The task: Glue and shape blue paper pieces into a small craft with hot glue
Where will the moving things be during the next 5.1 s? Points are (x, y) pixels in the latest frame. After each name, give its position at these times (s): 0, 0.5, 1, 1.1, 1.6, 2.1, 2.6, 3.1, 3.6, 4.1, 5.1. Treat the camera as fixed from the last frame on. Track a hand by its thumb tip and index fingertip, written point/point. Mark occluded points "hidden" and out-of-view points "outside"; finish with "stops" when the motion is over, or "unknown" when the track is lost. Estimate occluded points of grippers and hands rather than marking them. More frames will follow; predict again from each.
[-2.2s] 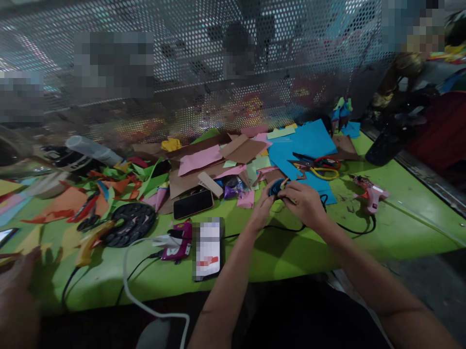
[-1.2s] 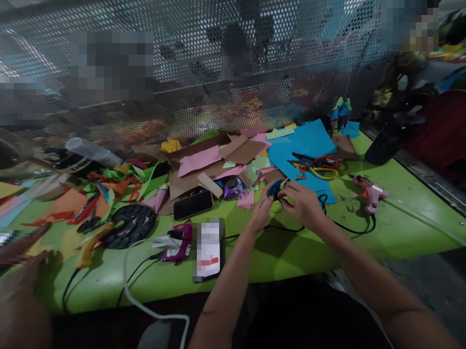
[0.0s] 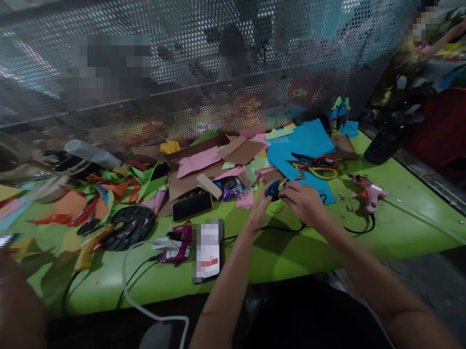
left hand: (271, 196)/(276, 181) (273, 197)/(278, 183) (272, 196)/(277, 182) (272, 196)/(277, 182) (274, 200)/(278, 182) (276, 201)/(280, 183) (278, 200)/(281, 184) (277, 201)/(281, 184) (276, 202)/(281, 183) (278, 202)/(282, 185) (275, 205)/(279, 184)

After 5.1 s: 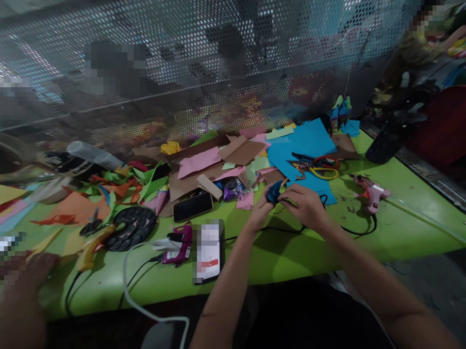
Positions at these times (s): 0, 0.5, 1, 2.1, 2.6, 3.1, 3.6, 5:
small blue paper craft: (275, 193) (274, 193) (274, 193) (274, 194) (274, 194) (275, 195) (275, 195) (281, 200)
left hand: (276, 206)/(280, 184) (275, 206)/(280, 185) (276, 208)/(279, 184) (278, 209)/(280, 186) (277, 209)/(280, 186) (278, 210)/(280, 185) (281, 208)/(281, 189) (283, 206)/(281, 200)

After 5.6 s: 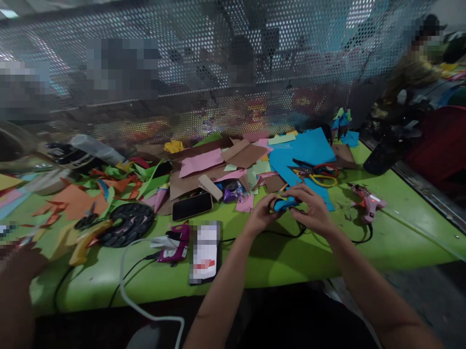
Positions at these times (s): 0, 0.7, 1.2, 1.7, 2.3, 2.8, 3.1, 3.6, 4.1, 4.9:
pink hot glue gun: (370, 202) (371, 200) (380, 192) (336, 198) (324, 213) (321, 214) (321, 214) (326, 217) (323, 218) (320, 219)
small blue paper craft: (282, 204) (282, 207) (282, 208) (283, 212) (285, 215) (286, 218) stops
left hand: (286, 212)/(282, 204) (286, 215)/(280, 203) (282, 217)/(280, 205) (283, 217)/(281, 210) (282, 220)/(282, 214) (285, 223)/(284, 216) stops
right hand: (294, 208)/(281, 196) (361, 204)/(375, 203) (365, 201)/(377, 190) (330, 208)/(321, 197) (319, 225)/(315, 216) (316, 225)/(329, 226) (315, 225)/(328, 226) (320, 230)/(327, 230) unknown

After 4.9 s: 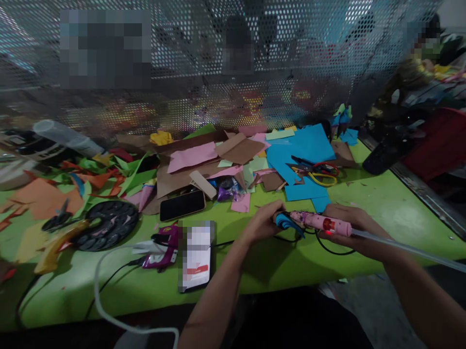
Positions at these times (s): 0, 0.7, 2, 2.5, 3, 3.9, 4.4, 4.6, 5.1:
pink hot glue gun: (325, 224) (324, 224) (330, 226) (328, 224) (380, 196) (379, 205) stops
small blue paper craft: (285, 222) (285, 224) (283, 219) (282, 219) (282, 212) (288, 214) (289, 218) stops
left hand: (284, 226)/(282, 219) (285, 228)/(283, 222) (281, 223)/(281, 216) (281, 223)/(280, 216) (290, 219)/(283, 209) (292, 221)/(287, 213) (289, 225)/(289, 223) (290, 227)/(290, 223) (290, 227)/(294, 220)
right hand: (320, 234)/(335, 235) (318, 234)/(334, 236) (324, 234)/(338, 236) (323, 234)/(334, 236) (374, 193)/(360, 202) (319, 223)/(314, 206) (301, 216)/(297, 217) stops

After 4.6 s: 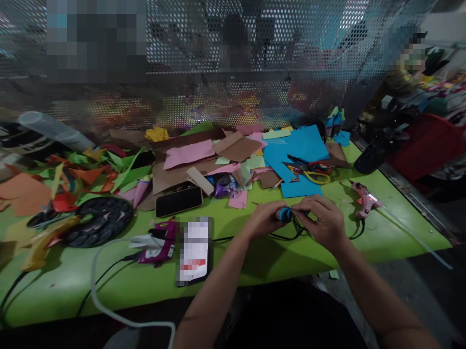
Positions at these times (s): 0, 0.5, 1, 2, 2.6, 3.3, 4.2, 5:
small blue paper craft: (285, 214) (284, 215) (283, 204) (276, 187) (281, 188) (283, 186) (285, 186) (280, 185)
left hand: (285, 222)/(285, 218) (286, 222)/(289, 216) (292, 218)/(288, 203) (282, 201)/(277, 188) (280, 202)/(278, 192) (281, 198)/(276, 190) (282, 197)/(280, 191) (279, 195)/(278, 192)
right hand: (296, 211)/(293, 211) (295, 210)/(292, 211) (299, 201)/(298, 188) (274, 199)/(276, 190) (287, 190)/(286, 189) (287, 191)/(284, 190) (284, 193)/(285, 198) (288, 189)/(289, 186)

